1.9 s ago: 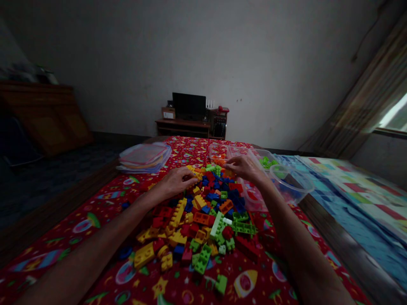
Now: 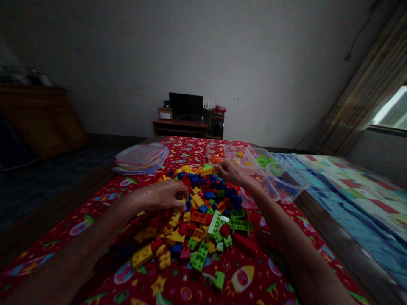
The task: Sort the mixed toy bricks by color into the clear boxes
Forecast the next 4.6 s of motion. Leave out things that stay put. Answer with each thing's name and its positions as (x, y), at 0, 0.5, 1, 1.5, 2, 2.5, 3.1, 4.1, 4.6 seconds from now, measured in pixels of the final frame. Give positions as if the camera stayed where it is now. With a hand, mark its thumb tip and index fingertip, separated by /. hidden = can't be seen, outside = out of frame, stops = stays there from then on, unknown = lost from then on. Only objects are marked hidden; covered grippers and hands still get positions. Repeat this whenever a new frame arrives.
long yellow brick: (207, 170) (239, 159) (247, 163) stops
long narrow yellow brick: (177, 214) (186, 192) (184, 184) hidden hidden hidden hidden hidden hidden
left hand: (185, 208)/(186, 202) (189, 181)/(188, 180) (184, 178)/(187, 169) (193, 186)/(197, 185) (196, 176)/(194, 168) (199, 180)/(200, 176) (184, 192)/(189, 184) (188, 182)/(190, 175) (194, 185)/(193, 165)
right hand: (215, 166)/(220, 177) (242, 155)/(242, 155) (225, 183)/(226, 183) (219, 184)/(219, 186) (205, 181)/(200, 170) (207, 176)/(205, 174) (278, 156)/(279, 156) (212, 181)/(208, 185) (202, 186)/(195, 173)

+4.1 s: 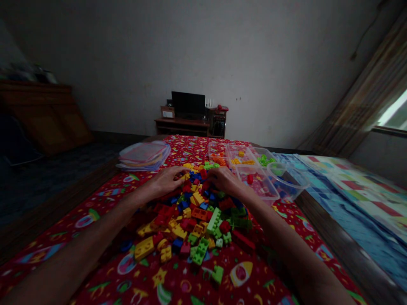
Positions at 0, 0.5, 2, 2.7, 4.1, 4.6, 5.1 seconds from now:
left hand: (189, 179)/(191, 173) (195, 182)/(194, 163) (193, 179)/(196, 175) (186, 187)/(191, 173) (258, 236)/(254, 238) (232, 200)/(228, 196) (201, 167)/(203, 158)
right hand: (212, 179)/(209, 183) (203, 183)/(196, 171) (269, 144)/(268, 142) (223, 169)/(221, 172) (233, 158)/(232, 166) (231, 161)/(230, 167) (221, 172)/(215, 172)

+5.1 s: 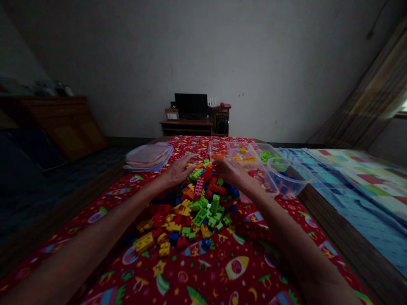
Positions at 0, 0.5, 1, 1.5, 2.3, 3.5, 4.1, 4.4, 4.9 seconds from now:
long green brick: (196, 174) (196, 174) (196, 174) (196, 174) (196, 174) (196, 174) (198, 171) (212, 163) (263, 150)
left hand: (198, 165)/(201, 156) (185, 171)/(190, 171) (193, 178)/(196, 174) (193, 172)/(199, 170) (199, 174)/(199, 178) (192, 176)/(194, 165) (194, 169)/(197, 161) (192, 167)/(197, 164) (199, 181)/(202, 178)
right hand: (218, 169)/(213, 169) (203, 172)/(205, 177) (194, 189)/(196, 188) (195, 167)/(195, 167) (193, 166)/(195, 169) unknown

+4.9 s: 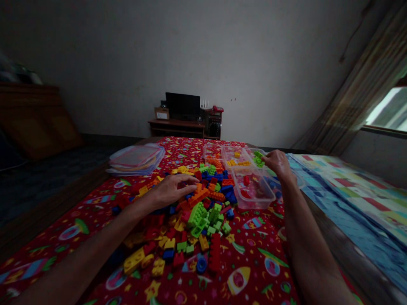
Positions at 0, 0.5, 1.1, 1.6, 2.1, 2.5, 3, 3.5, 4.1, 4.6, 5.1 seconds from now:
long orange brick: (200, 196) (196, 184) (196, 181) (219, 150) hidden hidden hidden hidden hidden hidden hidden
left hand: (198, 188)/(199, 184) (196, 189)/(199, 180) (191, 175)/(192, 174) (191, 184)/(195, 179) (197, 193)/(200, 184) (193, 189)/(199, 171) (196, 194)/(200, 182) stops
right hand: (262, 156)/(263, 163) (243, 151)/(241, 152) (203, 186)/(206, 187) (216, 150)/(219, 153) (212, 186)/(213, 187) (211, 185)/(208, 184) (214, 178)/(219, 184) (220, 144)/(222, 151) (224, 182)/(221, 183) (224, 176)/(224, 180) (221, 183)/(207, 176)

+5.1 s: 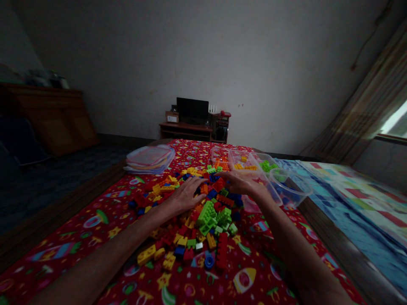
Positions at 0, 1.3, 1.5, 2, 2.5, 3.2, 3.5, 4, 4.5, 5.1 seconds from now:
narrow orange brick: (225, 200) (225, 200) (225, 200) (225, 200) (225, 200) (225, 200) (224, 196) (222, 178) hidden hidden
left hand: (205, 194)/(208, 183) (204, 194)/(208, 182) (205, 192)/(205, 174) (203, 179)/(204, 172) (202, 184)/(206, 179) (187, 173)/(192, 172) (170, 175)/(174, 175) (174, 179)/(175, 179) (181, 174)/(184, 172) (171, 184)/(173, 181)
right hand: (229, 185)/(215, 178) (226, 149)/(227, 158) (219, 165)/(218, 172) (205, 185)/(209, 185) (219, 171)/(220, 175) (222, 192)/(226, 194) (225, 197)/(220, 197) (221, 182)/(225, 184) (223, 182)/(215, 171) (226, 172)/(222, 170)

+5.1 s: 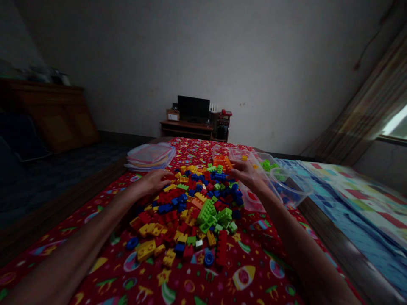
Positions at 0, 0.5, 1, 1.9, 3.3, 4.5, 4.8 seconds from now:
orange brick: hidden hidden (180, 167) (210, 163) hidden hidden hidden
red brick: hidden hidden hidden hidden hidden (199, 180) (217, 165)
left hand: (172, 182)/(174, 179) (169, 174)/(171, 173) (178, 159)/(177, 157) (186, 167)/(188, 164) (184, 170)/(182, 168) (178, 193)/(187, 186) (178, 193)/(188, 187)
right hand: (227, 170)/(222, 168) (230, 149)/(230, 149) (208, 170)/(211, 179) (213, 168)/(217, 177) (208, 174)/(203, 169) (205, 183)/(205, 182) (224, 171)/(221, 171)

